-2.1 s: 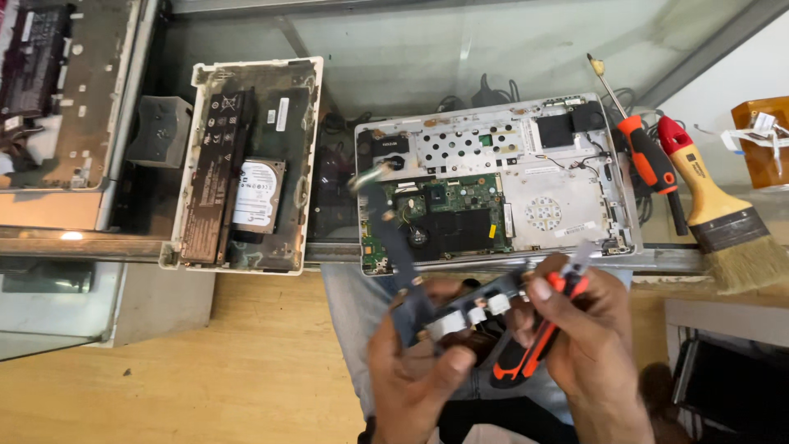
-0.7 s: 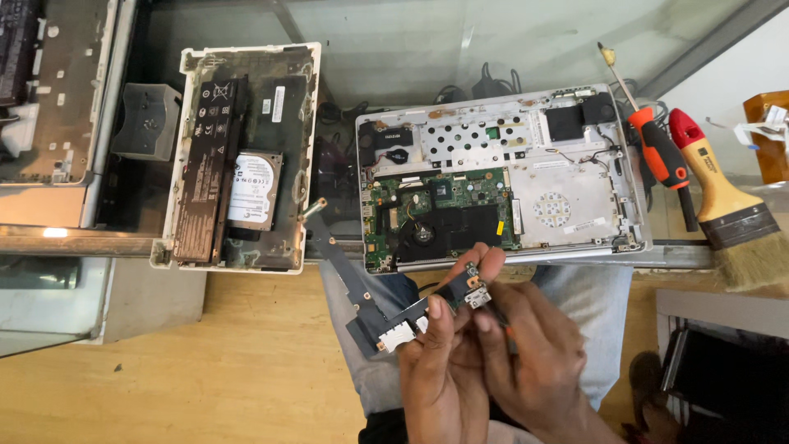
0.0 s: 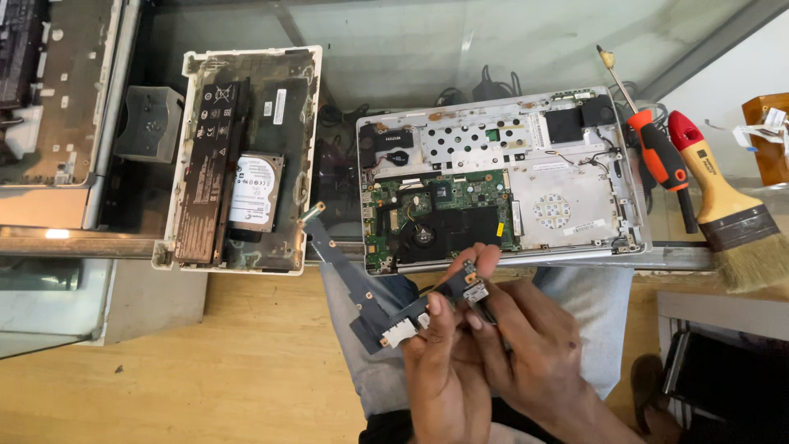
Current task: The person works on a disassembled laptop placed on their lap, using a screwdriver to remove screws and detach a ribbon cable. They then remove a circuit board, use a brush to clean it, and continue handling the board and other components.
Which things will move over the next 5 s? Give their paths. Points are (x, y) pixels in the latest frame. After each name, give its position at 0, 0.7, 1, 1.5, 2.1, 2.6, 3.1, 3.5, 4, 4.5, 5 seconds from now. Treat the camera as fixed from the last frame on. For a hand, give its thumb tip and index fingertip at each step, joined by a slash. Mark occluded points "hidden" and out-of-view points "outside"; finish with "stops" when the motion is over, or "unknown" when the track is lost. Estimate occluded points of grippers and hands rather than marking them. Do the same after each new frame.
L-shaped circuit board: (377, 317) (382, 319) (422, 333) (400, 338) (390, 356) (398, 363) (410, 369) (415, 364) (411, 377) (419, 374) (390, 362)
orange and black utility knife: (522, 323) (539, 312) (543, 327) (531, 326) hidden hidden hidden (530, 330) hidden hidden hidden
left hand: (439, 307)/(469, 265) (454, 313)/(481, 261) (462, 347)/(486, 260) (455, 362)/(456, 294) (454, 344)/(468, 298) (462, 351)/(468, 300) (474, 354)/(475, 301) (484, 351)/(481, 298) (479, 356)/(466, 292) (485, 352)/(481, 292) (454, 357)/(475, 328)
right hand: (482, 322)/(480, 293) (502, 316)/(504, 301) (526, 297)/(521, 306) (511, 292)/(511, 315) (504, 325)/(502, 318) (504, 325)/(499, 321) (511, 322)/(502, 318) (511, 325)/(513, 339) (528, 322)/(515, 318) (514, 323)/(508, 323) (504, 344)/(489, 327)

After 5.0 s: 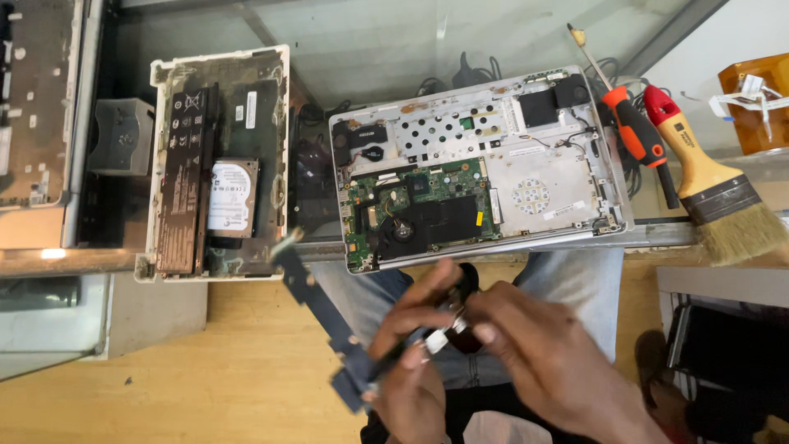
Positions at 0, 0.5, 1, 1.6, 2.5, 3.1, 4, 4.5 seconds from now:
L-shaped circuit board: (360, 364) (327, 318) (332, 324) (354, 336) (375, 310) (378, 310) (443, 292) (399, 306)
orange and black utility knife: hidden hidden hidden (480, 370) (514, 367) (492, 375) (657, 204) (533, 177)
left hand: (424, 355)/(446, 323) (360, 354)/(374, 375) (373, 344)/(376, 369) (392, 350)/(384, 377) (393, 334)/(420, 314) (379, 337)/(420, 355) (439, 327)/(486, 346) (421, 336)/(437, 352)
right hand: (481, 337)/(467, 320) (439, 373)/(435, 365) (432, 378)/(433, 381) (439, 378)/(432, 372) (459, 373)/(463, 357) (531, 370)/(512, 375) (664, 127)/(670, 124) (511, 115)/(510, 104)

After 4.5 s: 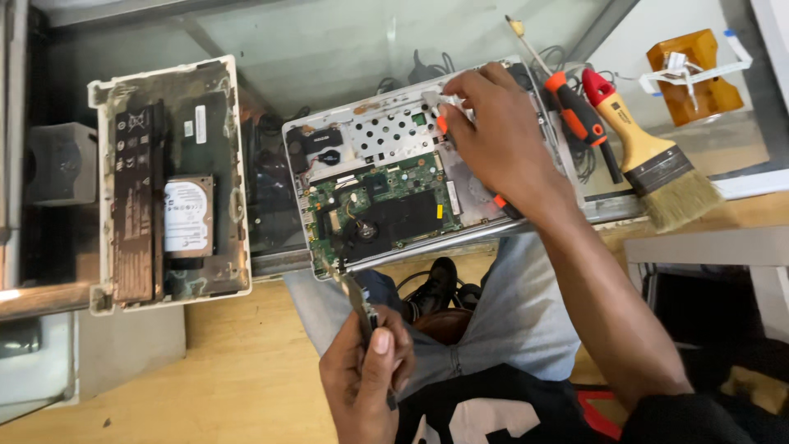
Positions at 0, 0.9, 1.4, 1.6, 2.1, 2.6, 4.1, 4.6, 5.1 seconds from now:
L-shaped circuit board: (361, 306) (333, 335) (298, 334) (313, 324) (328, 326) (324, 320) (300, 290) (292, 290) (295, 310)
paintbrush with red-tipped wooden handle: (644, 150) (533, 292) (468, 375) (445, 388) (464, 417) (417, 383) (446, 403) (454, 403) (438, 340)
left hand: (384, 332)/(403, 347) (321, 337)/(363, 351) (306, 359)/(348, 349) (315, 350)/(360, 309) (317, 351)/(386, 318) (304, 373)/(384, 305) (260, 331)/(357, 328) (251, 335)/(341, 337) (266, 370)/(354, 353)
right hand: (455, 108)/(453, 98) (646, 202)/(635, 220) (533, 388)/(509, 356) (469, 407)/(437, 385) outside/(461, 414) (441, 409)/(418, 418) (453, 398)/(434, 414) (460, 402)/(438, 377) (393, 350)/(402, 342)

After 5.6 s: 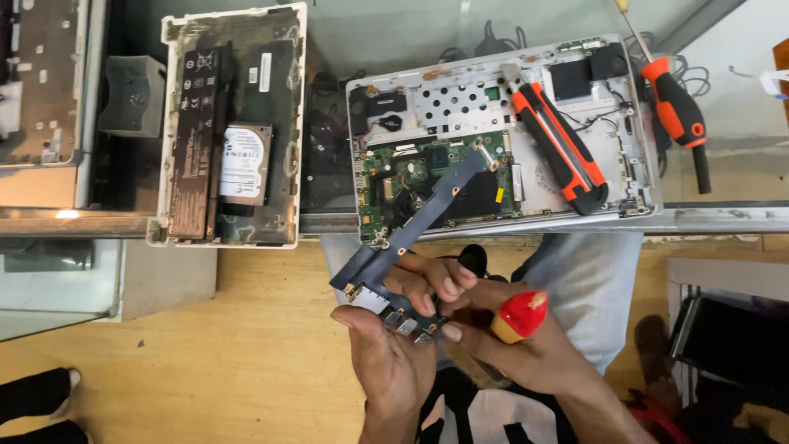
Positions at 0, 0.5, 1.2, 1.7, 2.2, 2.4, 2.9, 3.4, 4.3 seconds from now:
L-shaped circuit board: (380, 269) (365, 269) (431, 265) (399, 256) (400, 256) (398, 258) (403, 255) (529, 285) (681, 263)
paintbrush with red-tipped wooden handle: (505, 328) (620, 308) hidden outside outside outside outside outside outside
left hand: (342, 319)/(427, 324) (344, 325)/(418, 320) (461, 293)/(470, 266) (431, 278)/(443, 268) (428, 277)/(446, 271) (424, 276)/(442, 272) (441, 280)/(441, 257) (537, 322)/(534, 306) (506, 271)/(524, 256)
right hand: (447, 334)/(443, 327) (469, 332)/(468, 329) (576, 395)/(552, 350) (713, 353)/(683, 357) outside outside outside outside (664, 282)/(644, 289)

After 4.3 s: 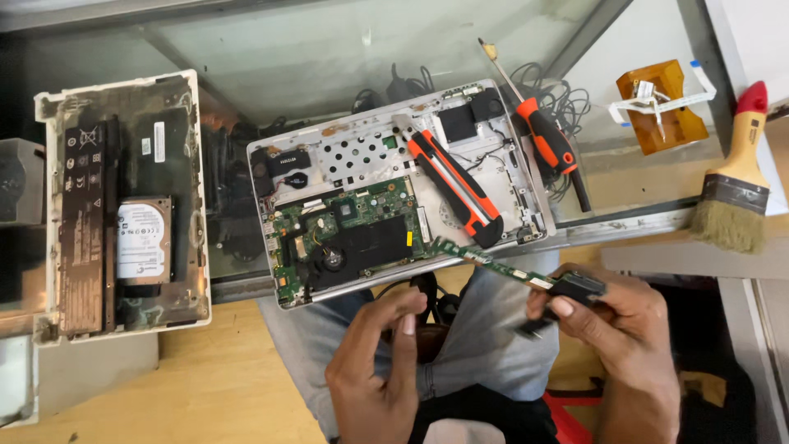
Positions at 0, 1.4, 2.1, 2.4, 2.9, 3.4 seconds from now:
L-shaped circuit board: (565, 289) (573, 274) (559, 354) (466, 325) (460, 325) (467, 323)
left hand: (407, 325)/(424, 307) (439, 331)/(456, 308) (416, 292)/(421, 242) (465, 314)/(477, 286) (437, 295)/(442, 275) (431, 285)/(437, 268)
right hand: (553, 310)/(541, 316) (595, 315)/(549, 289) (549, 384)/(568, 394) (485, 374)/(483, 346) (547, 333)/(540, 310) (566, 319)/(568, 268)

